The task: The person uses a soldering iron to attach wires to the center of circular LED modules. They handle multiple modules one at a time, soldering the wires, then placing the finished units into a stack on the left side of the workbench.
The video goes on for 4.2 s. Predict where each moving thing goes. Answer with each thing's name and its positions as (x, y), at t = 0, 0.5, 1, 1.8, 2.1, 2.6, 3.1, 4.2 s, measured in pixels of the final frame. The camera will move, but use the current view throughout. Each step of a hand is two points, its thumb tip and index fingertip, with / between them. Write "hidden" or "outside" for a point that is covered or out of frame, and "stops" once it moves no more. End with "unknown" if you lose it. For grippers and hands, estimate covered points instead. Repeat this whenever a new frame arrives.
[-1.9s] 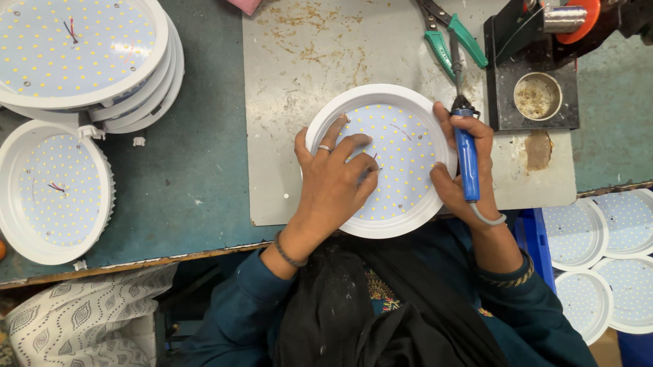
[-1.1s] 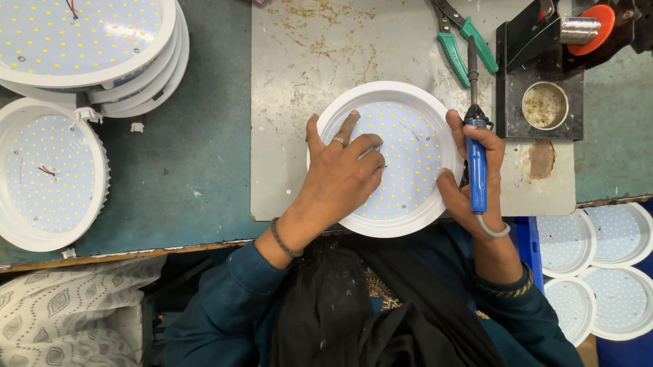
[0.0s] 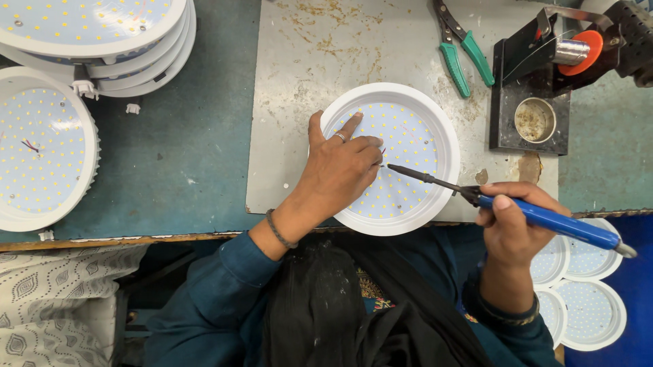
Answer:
blue soldering iron: (515, 207) (505, 205) (517, 205) (517, 204) (509, 204) (543, 206) (507, 195) (440, 161)
round white LED module: (388, 159) (385, 160) (386, 159) (385, 160) (384, 160) (384, 158) (375, 165) (369, 198)
left hand: (376, 167)/(375, 162) (374, 167)/(377, 158) (375, 167)/(378, 159) (374, 168)/(378, 158) (374, 168)/(376, 159) (368, 203)/(368, 170) (347, 210)/(328, 205) (358, 186)/(369, 167)
right hand: (504, 196)/(491, 193) (487, 193)/(479, 188) (503, 193)/(491, 191) (510, 194)/(497, 193) (499, 192)/(485, 191) (547, 198)/(527, 196) (507, 186)/(491, 181) (422, 184)/(432, 154)

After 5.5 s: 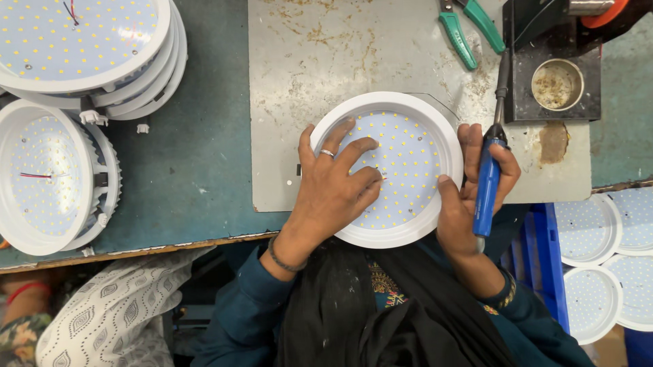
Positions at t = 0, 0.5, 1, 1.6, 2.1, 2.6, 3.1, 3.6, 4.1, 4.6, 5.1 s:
blue soldering iron: (492, 158) (512, 168) (548, 200) (509, 196) (522, 199) (516, 197) (505, 198) (510, 201) (498, 204) (513, 205) (519, 200)
left hand: (380, 184)/(372, 182) (375, 181)/(369, 179) (373, 175)/(369, 176) (373, 175)/(368, 173) (373, 175)/(368, 174) (376, 176)/(368, 165) (372, 178)/(363, 177) stops
right hand: (441, 180)/(488, 153) (472, 183)/(512, 166) (574, 215)/(576, 183) (492, 183)/(483, 180) (505, 183)/(493, 181) (504, 182)/(493, 181) (491, 185)/(483, 183) (497, 190)/(488, 186) (481, 190)/(475, 186) (495, 191)/(488, 187) (503, 189)/(493, 185)

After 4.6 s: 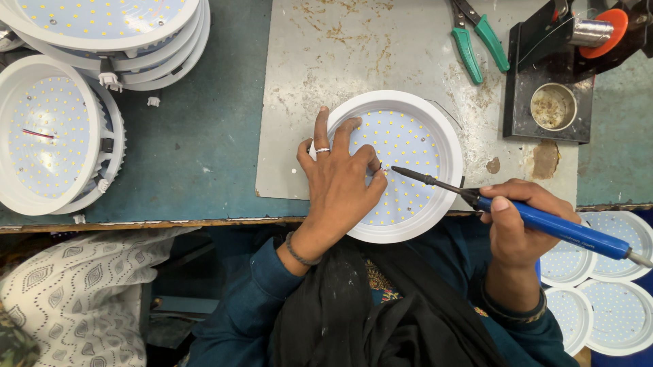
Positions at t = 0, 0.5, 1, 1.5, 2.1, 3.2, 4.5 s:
blue soldering iron: (513, 210) (520, 206) (500, 210) (521, 206) (506, 204) (579, 202) (534, 119)
round white LED module: (386, 166) (386, 166) (387, 166) (387, 164) (387, 165) (392, 176) outside
left hand: (378, 175)/(371, 173) (379, 175)/(371, 174) (377, 175)/(370, 174) (379, 175)/(371, 173) (377, 174)/(370, 173) (340, 143)/(320, 121) unknown
right hand: (499, 196)/(491, 193) (505, 194)/(495, 191) (484, 196)/(479, 191) (509, 194)/(499, 190) (493, 190)/(484, 188) (596, 204)/(581, 195) outside

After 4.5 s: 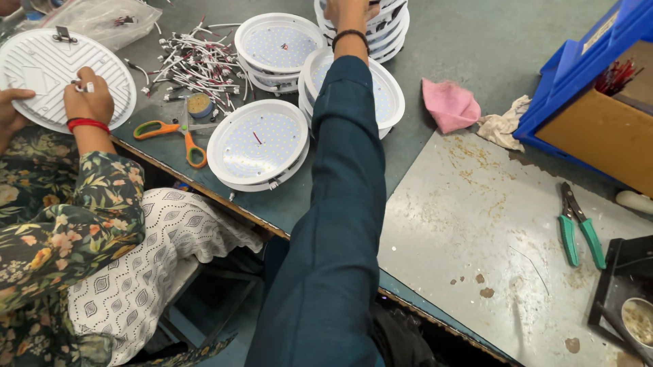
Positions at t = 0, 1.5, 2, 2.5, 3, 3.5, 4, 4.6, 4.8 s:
blue soldering iron: (615, 324) hidden hidden (613, 350) outside (553, 336) (552, 333) (552, 340) (556, 331)
round white LED module: (359, 6) hidden hidden (305, 22) (305, 22) hidden hidden hidden hidden
round white LED module: (367, 90) (367, 90) (367, 90) (419, 149) (466, 203) (474, 296) (469, 297) (472, 298) (465, 297)

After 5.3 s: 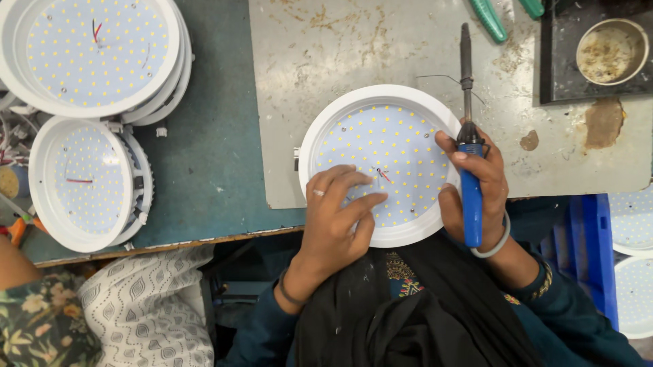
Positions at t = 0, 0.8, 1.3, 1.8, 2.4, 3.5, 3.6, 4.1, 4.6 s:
blue soldering iron: (469, 155) (468, 155) (470, 160) (507, 163) (544, 183) (538, 186) (536, 186) (520, 184) (529, 180)
round white LED module: (381, 166) (390, 153) stops
left hand: (363, 213)/(380, 198) (380, 182)/(378, 173) (372, 174)/(368, 173) (371, 176)/(369, 169) (361, 172)/(361, 171) stops
right hand: (451, 180)/(457, 157) (449, 184)/(452, 152) (451, 187)/(456, 154) (475, 186)/(506, 152) (545, 178)/(542, 165) (524, 178)/(525, 167) (523, 178)/(525, 168) (504, 175)/(506, 164) (524, 170)/(527, 159)

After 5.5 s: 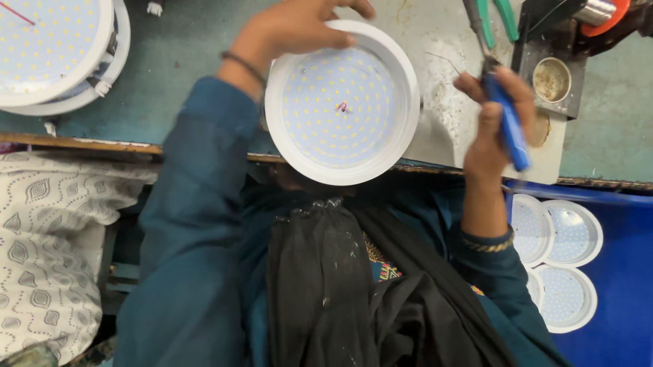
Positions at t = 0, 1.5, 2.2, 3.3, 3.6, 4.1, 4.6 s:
blue soldering iron: (497, 92) (460, 112) (458, 117) (461, 115) (463, 111) (552, 118) (573, 142)
round white LED module: (342, 103) (377, 125) (377, 127) (378, 126) (382, 126) (386, 124) (386, 120)
left hand: (349, 47)/(353, 27) (387, 150)/(385, 149) (379, 145)/(376, 140) (373, 135)/(366, 138) (374, 136)/(365, 134) (387, 129)/(379, 129) (380, 131)/(377, 127)
right hand: (488, 105)/(498, 73) (430, 135)/(456, 99) (430, 137)/(454, 102) (434, 135)/(457, 100) (434, 133)/(458, 97) (504, 129)/(538, 107) (564, 147)/(582, 131)

